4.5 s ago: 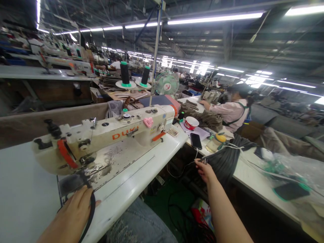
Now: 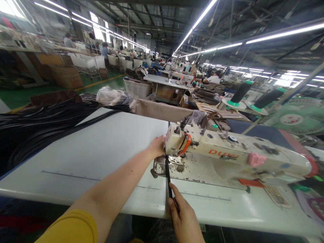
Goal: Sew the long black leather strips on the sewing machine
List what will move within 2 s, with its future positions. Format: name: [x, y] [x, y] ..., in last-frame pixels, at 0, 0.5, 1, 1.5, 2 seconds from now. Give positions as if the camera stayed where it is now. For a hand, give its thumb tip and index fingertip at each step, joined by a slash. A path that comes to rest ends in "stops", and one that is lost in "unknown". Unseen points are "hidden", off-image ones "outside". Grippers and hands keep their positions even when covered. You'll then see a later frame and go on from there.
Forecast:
long black leather strip: [169, 126] [168, 128] [167, 128] [152, 131] [138, 136]
long black leather strip: [169, 179] [168, 178] [168, 176] [167, 167] [166, 163]
small metal thread snips: [176, 204] [174, 199] [174, 194] [168, 184] [151, 171]
left hand: [169, 149]/[170, 139] [167, 146]/[170, 142] [165, 145]/[166, 145] [157, 141]/[153, 144] [141, 158]/[138, 158]
right hand: [171, 199]/[169, 183] [169, 194]/[168, 182] [171, 192]/[170, 178] [165, 183]/[163, 179] [151, 164]/[147, 171]

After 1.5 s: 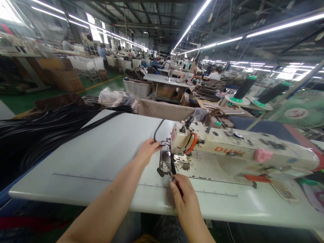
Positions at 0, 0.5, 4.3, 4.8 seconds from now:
long black leather strip: [156, 131] [143, 136] hidden hidden
small metal thread snips: [175, 182] [157, 170] hidden hidden
left hand: [162, 141]/[158, 143] [147, 158]/[144, 158] unknown
right hand: [172, 182]/[170, 177] [157, 163]/[153, 171] unknown

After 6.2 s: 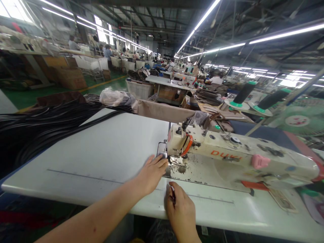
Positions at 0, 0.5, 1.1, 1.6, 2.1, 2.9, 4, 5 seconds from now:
long black leather strip: [169, 135] [169, 133] [159, 130] [154, 135] [152, 139] [151, 150] [140, 159] [163, 196]
small metal thread snips: [173, 195] [173, 195] [173, 196] [172, 197] [171, 197] [178, 196] outside hidden
left hand: [164, 170]/[169, 164] [163, 165]/[169, 161] [167, 154]/[168, 153] [162, 159]/[165, 159] [163, 165]/[165, 165] [164, 181]/[167, 171] [169, 194]/[169, 180] [168, 189]/[168, 178]
right hand: [172, 190]/[170, 183] [171, 191]/[169, 184] [172, 191]/[170, 185] [172, 192]/[169, 186] [171, 193]/[168, 186] [175, 191]/[171, 188] outside unknown

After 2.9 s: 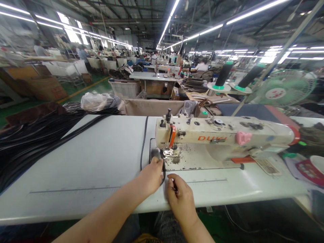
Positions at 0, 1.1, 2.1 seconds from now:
long black leather strip: [143, 147] [132, 159] [161, 189]
small metal thread snips: [175, 186] outside hidden
left hand: [160, 175]/[163, 164] [166, 186]/[165, 173] [165, 181]/[165, 171]
right hand: [171, 181]/[167, 179] outside unknown

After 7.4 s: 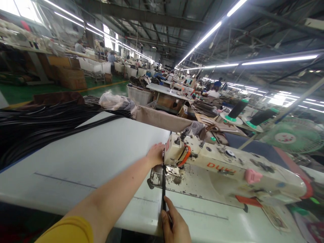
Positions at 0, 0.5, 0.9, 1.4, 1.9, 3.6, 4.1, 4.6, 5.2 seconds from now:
long black leather strip: hidden [167, 137] [162, 137] [155, 137] [140, 145] [107, 135] hidden hidden hidden
long black leather strip: [164, 184] [164, 182] [164, 180] [165, 182] [164, 180] [164, 168] [165, 165] [165, 167] [164, 169]
small metal thread snips: [170, 218] [168, 212] [169, 207] [173, 206] [150, 193] hidden hidden hidden hidden
right hand: [164, 209]/[164, 197] [165, 205]/[163, 193] [166, 201]/[164, 189] [168, 203]/[169, 192] [151, 191]/[145, 198] [164, 200]/[163, 185] stops

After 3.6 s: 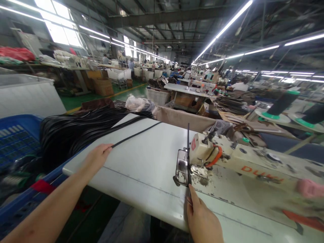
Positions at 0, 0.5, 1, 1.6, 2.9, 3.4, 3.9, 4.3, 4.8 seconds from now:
long black leather strip: [189, 169] [189, 166] [189, 167] [189, 169] [189, 175] [189, 147] [189, 143] stops
right hand: [191, 200]/[189, 186] [190, 198]/[189, 184] [191, 199]/[190, 184] [190, 200]/[190, 186] [196, 198]/[195, 195] [196, 198]/[194, 198] [197, 199]/[193, 199] stops

